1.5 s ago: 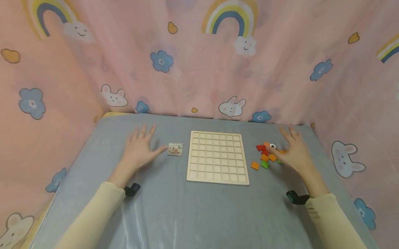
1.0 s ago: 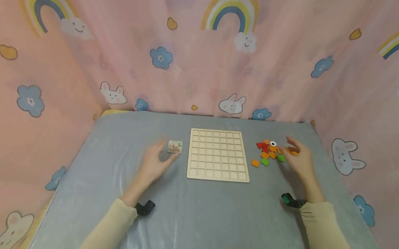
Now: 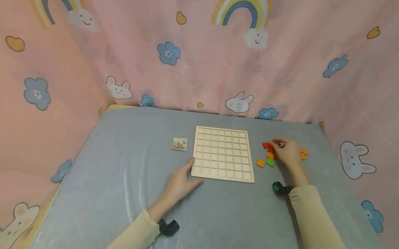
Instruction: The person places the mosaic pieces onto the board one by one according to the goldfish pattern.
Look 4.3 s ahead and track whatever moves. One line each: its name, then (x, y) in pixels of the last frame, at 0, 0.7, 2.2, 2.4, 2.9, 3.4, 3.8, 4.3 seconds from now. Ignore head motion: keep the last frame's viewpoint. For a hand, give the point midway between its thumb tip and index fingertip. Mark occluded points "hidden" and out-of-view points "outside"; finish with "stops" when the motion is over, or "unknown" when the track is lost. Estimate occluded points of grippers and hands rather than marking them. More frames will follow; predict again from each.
orange rounded mosaic piece: hidden hidden (260, 139) (252, 137) (228, 139) (207, 143) (200, 143) (199, 142)
right hand: (277, 142) (276, 141) (265, 137) (256, 137) (232, 140) (213, 141) (205, 141) (203, 141)

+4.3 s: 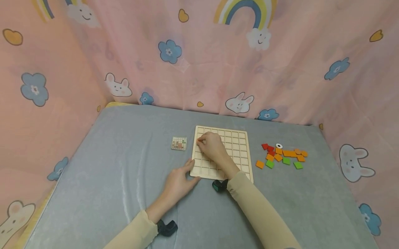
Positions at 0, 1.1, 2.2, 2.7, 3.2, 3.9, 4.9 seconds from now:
orange rounded mosaic piece: (298, 151) (298, 151) (298, 151) (297, 151) (296, 151) (270, 146) (204, 150)
right hand: (203, 141) (220, 141) (303, 151) (300, 150) (299, 149) (274, 145) (208, 150)

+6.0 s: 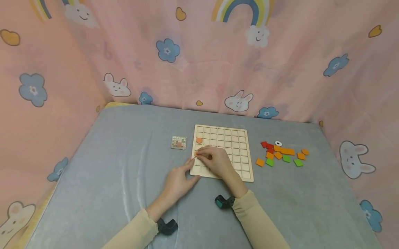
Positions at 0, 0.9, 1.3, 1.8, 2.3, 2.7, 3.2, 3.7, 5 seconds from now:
orange rounded mosaic piece: (305, 151) (305, 151) (305, 151) (305, 151) (305, 151) (304, 152) (304, 152) (296, 136) (207, 160)
right hand: (202, 154) (221, 142) (282, 140) (314, 149) (311, 149) (311, 152) (310, 150) (301, 136) (213, 161)

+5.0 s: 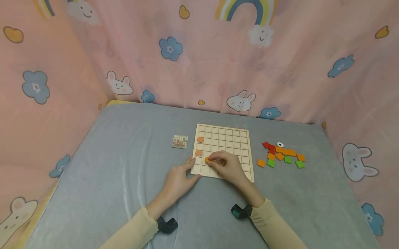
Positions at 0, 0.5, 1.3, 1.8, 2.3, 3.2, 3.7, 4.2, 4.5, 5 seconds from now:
right hand: (214, 160) (213, 162) (212, 162) (212, 163) (217, 159) (273, 145) (269, 142) stops

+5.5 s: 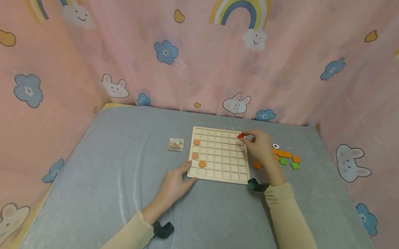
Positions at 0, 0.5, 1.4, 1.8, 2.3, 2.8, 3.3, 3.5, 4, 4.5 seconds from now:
red quarter-circle mosaic piece: (241, 136) (219, 137) (211, 144) stops
right hand: (246, 136) (225, 137) (217, 144) (217, 142) (218, 142) (222, 140) (250, 136) (268, 139) (292, 149) (292, 152)

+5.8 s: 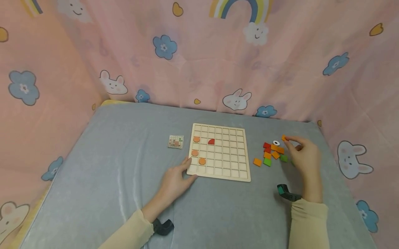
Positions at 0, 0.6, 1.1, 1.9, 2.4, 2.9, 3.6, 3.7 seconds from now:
orange square mosaic piece: (285, 138) (225, 137) (210, 149) stops
right hand: (289, 139) (232, 139) (216, 150) stops

